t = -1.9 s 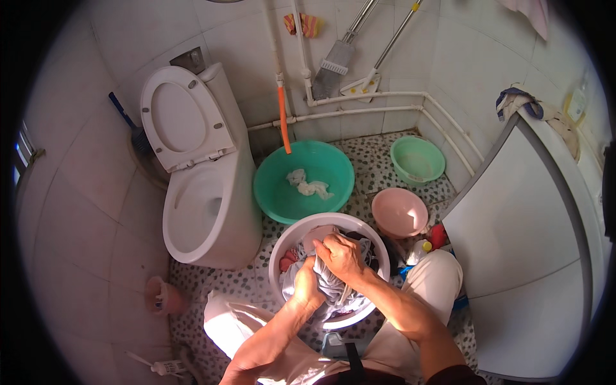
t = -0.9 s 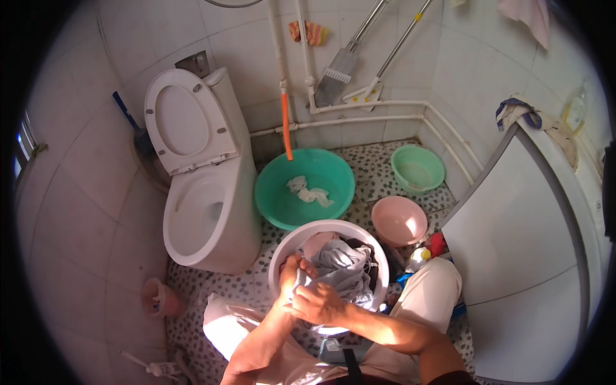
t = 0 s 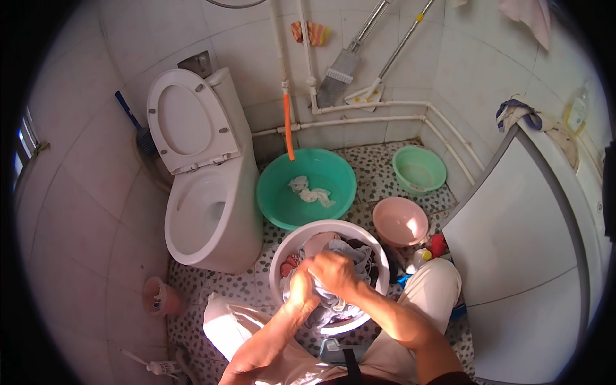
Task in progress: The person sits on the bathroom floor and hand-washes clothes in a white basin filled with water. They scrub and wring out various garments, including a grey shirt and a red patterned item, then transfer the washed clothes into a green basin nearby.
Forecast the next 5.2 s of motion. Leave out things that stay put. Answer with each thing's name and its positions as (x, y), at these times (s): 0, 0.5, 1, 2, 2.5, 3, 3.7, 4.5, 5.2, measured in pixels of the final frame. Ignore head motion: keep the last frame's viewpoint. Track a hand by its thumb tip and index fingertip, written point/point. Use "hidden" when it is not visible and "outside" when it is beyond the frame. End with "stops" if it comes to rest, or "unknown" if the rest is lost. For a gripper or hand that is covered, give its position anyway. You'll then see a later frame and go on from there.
grey garment with beige patch: (335, 292) (332, 291) (343, 272) (331, 290) (331, 293) (339, 272) (340, 272) (343, 273) (331, 294)
left hand: (309, 260)/(318, 260) (311, 259)/(325, 259) (299, 255)/(306, 261) (309, 256)/(320, 257) (312, 261)/(324, 262) (297, 255)/(303, 261) (296, 253)/(301, 263) (300, 254)/(307, 261) (310, 257)/(319, 260)
right hand: (308, 266)/(316, 267) (318, 252)/(323, 254) (299, 289)/(306, 288) (314, 257)/(322, 261) (316, 259)/(323, 260) (296, 292)/(308, 293) (297, 285)/(310, 288) (299, 292)/(310, 294) (313, 265)/(325, 271)

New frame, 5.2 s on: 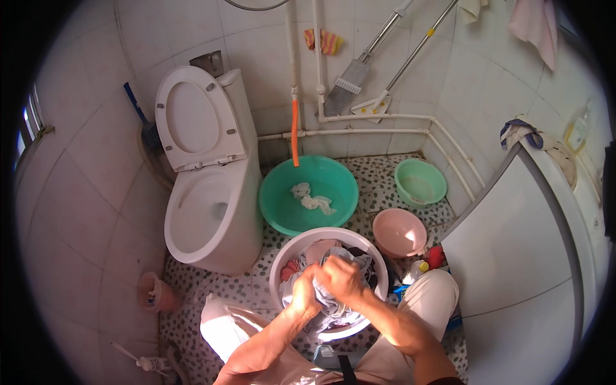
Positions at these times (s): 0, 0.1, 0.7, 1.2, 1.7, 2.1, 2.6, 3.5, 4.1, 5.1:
grey garment with beige patch: (332, 299) (344, 277) (333, 297) (334, 302) (342, 277) (344, 276) (346, 274) (332, 296) (343, 276) (332, 302)
left hand: (312, 262)/(321, 266) (304, 259)/(310, 268) (314, 261)/(320, 266) (307, 260)/(312, 267) (298, 258)/(301, 270) (296, 257)/(302, 270) (304, 257)/(310, 265) (310, 256)/(314, 262) (305, 258)/(308, 268) (306, 259)/(313, 265)
right hand: (316, 270)/(328, 276) (300, 297)/(312, 299) (315, 276)/(325, 279) (312, 274)/(325, 279) (299, 295)/(310, 300) (301, 295)/(312, 297) (306, 287)/(314, 289) (316, 265)/(326, 269) (304, 296)/(310, 297) (316, 276)/(327, 281)

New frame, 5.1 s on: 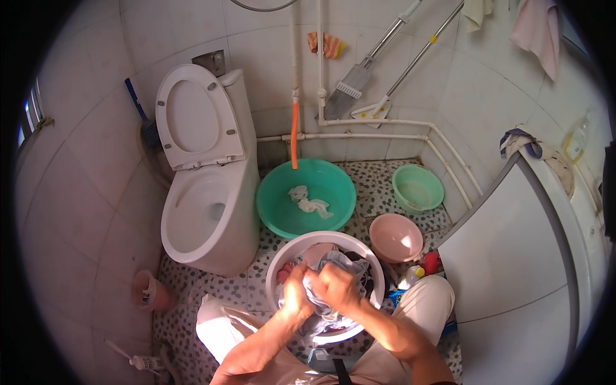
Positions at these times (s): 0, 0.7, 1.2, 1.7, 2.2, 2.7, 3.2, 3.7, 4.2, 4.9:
grey garment with beige patch: (327, 306) (324, 295) (326, 292) (327, 219) (309, 236) (328, 256) (325, 263) (303, 240) (322, 269) (304, 213)
left hand: (302, 262)/(309, 268) (307, 258)/(316, 261) (338, 254)/(334, 243) (349, 155)/(342, 152) (294, 163)/(300, 169) (276, 254)/(290, 255) (308, 264)/(321, 257) (279, 244)/(292, 240) (293, 261)/(304, 259) (262, 204)/(280, 197)
right hand: (311, 280)/(323, 284) (322, 258)/(332, 267) (346, 267)/(335, 245) (353, 252)/(354, 246) (327, 283)/(337, 249) (353, 242)/(350, 225) (349, 258)/(344, 240) (357, 270)/(362, 246) (353, 249)/(348, 241) (369, 238)/(367, 238)

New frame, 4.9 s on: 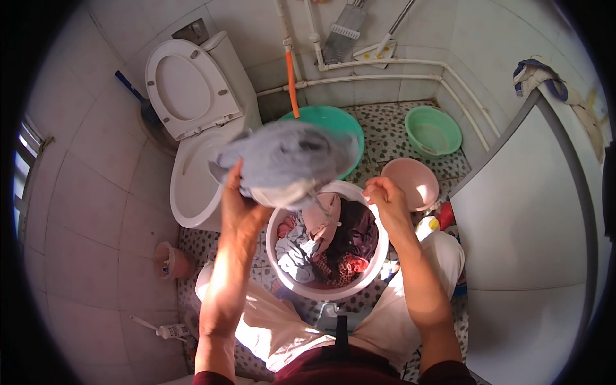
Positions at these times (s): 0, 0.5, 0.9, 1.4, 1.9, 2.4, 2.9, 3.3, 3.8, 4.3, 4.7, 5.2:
grey garment with beige patch: (286, 164) (300, 147) (306, 146) (309, 144) (307, 154) stops
light grey garment: (295, 256) (295, 256) (295, 256) (295, 256) (295, 256) (295, 256) (309, 238) (305, 237) (297, 203) (301, 202) (321, 240) (322, 245)
pale pink garment: (322, 218) (322, 218) (322, 218) (322, 218) (322, 218) (321, 214) (329, 220) (311, 209) (306, 203) stops
left hand: (240, 160)/(262, 150) (250, 142)/(275, 136) (275, 138)/(290, 137) (282, 140)/(287, 145) (280, 192)/(285, 190) (294, 203)/(295, 204) (308, 254)/(301, 231) (299, 222)/(292, 217) (280, 185)/(277, 175) (266, 196)/(260, 185) (297, 262)/(297, 252) (322, 227)/(318, 217)
right hand: (368, 187)/(367, 186) (353, 207)/(353, 200) (349, 220)/(351, 211) (348, 221)/(348, 213) (349, 217)/(350, 214) (331, 228)/(336, 211) (354, 224)/(355, 216) (331, 235)/(328, 213) (330, 204)/(325, 184) (343, 182)/(339, 170) (364, 234)/(347, 220) (335, 222)/(339, 214)

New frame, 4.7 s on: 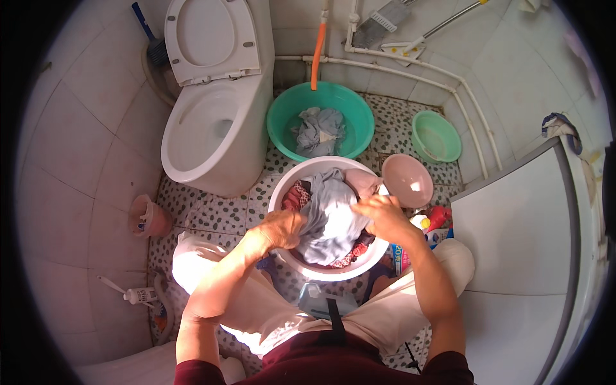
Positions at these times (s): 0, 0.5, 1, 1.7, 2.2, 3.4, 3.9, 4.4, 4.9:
light grey garment: (330, 218) (332, 223) (330, 223) (338, 227) (344, 222) (338, 234) (337, 233) (341, 229) (337, 243)
left hand: (299, 237)/(299, 226) (332, 204)/(326, 194) (319, 188)/(328, 194) (336, 209)/(341, 209) (332, 201)/(323, 200) (321, 193)/(328, 197) (334, 198)/(342, 195) (330, 203)/(340, 193) (316, 182)/(327, 195)
right hand: (371, 219)/(358, 202) (345, 202)/(349, 195) (324, 219)/(327, 217) (343, 193)/(350, 205) (351, 187)/(354, 196) (320, 212)/(328, 215) (333, 205)/(336, 207) (350, 183)/(349, 189) (316, 215)/(327, 222)

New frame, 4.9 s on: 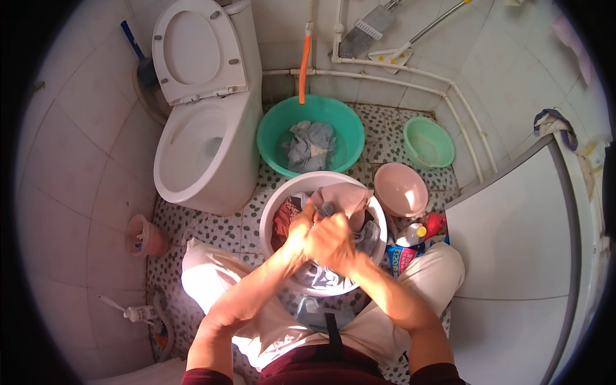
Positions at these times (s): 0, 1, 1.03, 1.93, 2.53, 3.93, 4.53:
light grey garment: (329, 260) (335, 255) (334, 256) (324, 248) (327, 247) (334, 236) (331, 254)
left hand: (307, 199)/(319, 211) (308, 202)/(320, 208) (312, 203)/(325, 208) (298, 190)/(306, 198) (328, 216)/(320, 208) (299, 195)/(312, 199) (311, 201)/(323, 205)
right hand: (307, 232)/(319, 239) (302, 236)/(312, 238) (305, 232)/(315, 234) (323, 223)/(329, 218) (337, 209)/(331, 209) (306, 236)/(312, 231) (318, 209)/(326, 215)

